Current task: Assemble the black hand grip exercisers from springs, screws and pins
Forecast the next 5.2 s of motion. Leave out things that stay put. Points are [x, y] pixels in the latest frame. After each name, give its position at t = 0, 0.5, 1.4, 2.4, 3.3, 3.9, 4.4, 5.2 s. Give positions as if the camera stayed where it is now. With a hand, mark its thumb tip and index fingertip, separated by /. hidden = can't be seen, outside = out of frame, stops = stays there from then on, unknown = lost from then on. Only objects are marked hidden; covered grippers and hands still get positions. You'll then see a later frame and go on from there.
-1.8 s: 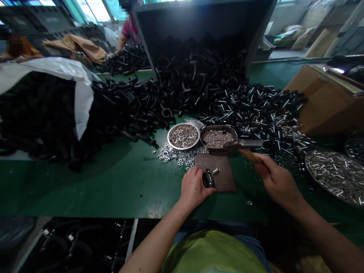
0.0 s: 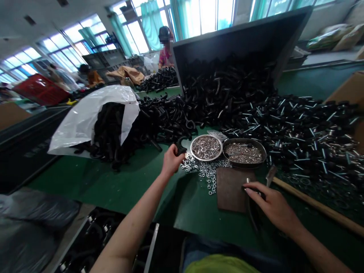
wooden-handled hammer: [313, 202] [313, 202] [313, 202] [313, 202] [313, 202] [313, 202] [313, 202] [328, 211]
black grip handle with spring: [252, 203] [244, 210] [239, 212] [242, 209] stops
black hooked grip handle: [179, 148] [221, 195] [219, 201] [225, 203] [225, 203] [225, 203] [225, 204] [230, 190]
left hand: [185, 155]/[183, 152] [250, 215]/[231, 193] [241, 217]/[221, 183] [193, 150]/[193, 150] [194, 153]/[194, 152] [211, 172]/[212, 165] [226, 193]/[225, 190] [235, 196]/[234, 198]
right hand: [249, 190]/[243, 189] [245, 197]/[239, 197] [232, 196]/[236, 203] [212, 153]/[210, 155] [202, 154]/[202, 154] [244, 179]/[236, 177] [240, 179]/[238, 180] [290, 192]/[295, 188]

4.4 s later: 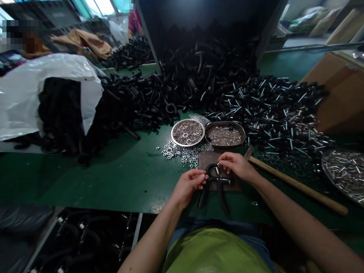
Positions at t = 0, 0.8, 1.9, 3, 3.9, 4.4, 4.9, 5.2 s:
wooden-handled hammer: [293, 183] [291, 182] [288, 198] [296, 187] stops
black grip handle with spring: [221, 191] [221, 190] [221, 191] [208, 184] stops
black hooked grip handle: [206, 186] [212, 172] [209, 172] [224, 187] stops
left hand: [206, 176]/[205, 174] [215, 178]/[214, 179] [210, 186]/[216, 177] [221, 140]/[218, 139] [221, 141]/[221, 139] [221, 138]/[219, 137] [223, 174]/[221, 172] [221, 179]/[221, 178]
right hand: [220, 162]/[219, 162] [263, 168]/[267, 165] [256, 184]/[248, 171] [232, 131]/[230, 129] [223, 165]/[223, 165] [221, 165]/[222, 165] [250, 171]/[248, 164] [261, 175]/[263, 172]

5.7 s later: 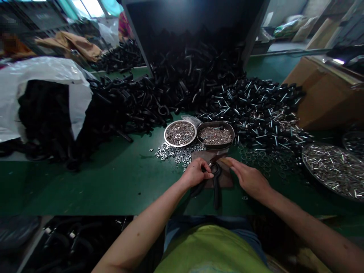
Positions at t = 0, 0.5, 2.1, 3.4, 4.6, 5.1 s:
wooden-handled hammer: [250, 177] [263, 185] hidden [276, 173] stops
black grip handle with spring: [199, 187] [203, 179] [130, 184] hidden [118, 187] [118, 187]
black hooked grip handle: [217, 184] [217, 184] [141, 182] hidden [133, 180] [133, 180]
black plastic grip handle: hidden hidden hidden hidden [174, 161] [186, 173]
left hand: [212, 176]/[209, 173] [208, 181]/[201, 171] [132, 157]/[131, 160] unknown

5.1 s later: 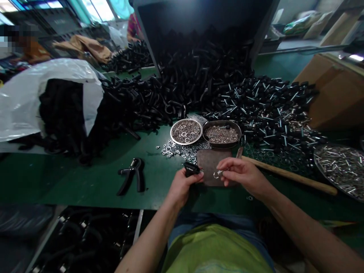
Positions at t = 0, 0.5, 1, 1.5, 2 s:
black plastic grip handle: [192, 170] [200, 180] [210, 192] [214, 194] [220, 190]
small steel spring: [217, 174] [214, 175] [218, 175] [225, 180] [222, 169]
left hand: [202, 173]/[200, 170] [209, 185]/[209, 178] [221, 185]/[217, 183] [227, 189]/[222, 195] [220, 172]/[229, 186]
right hand: [221, 173]/[219, 169] [215, 178]/[214, 170] [221, 176]/[214, 177] [241, 178]/[236, 177] [240, 181]/[241, 185]

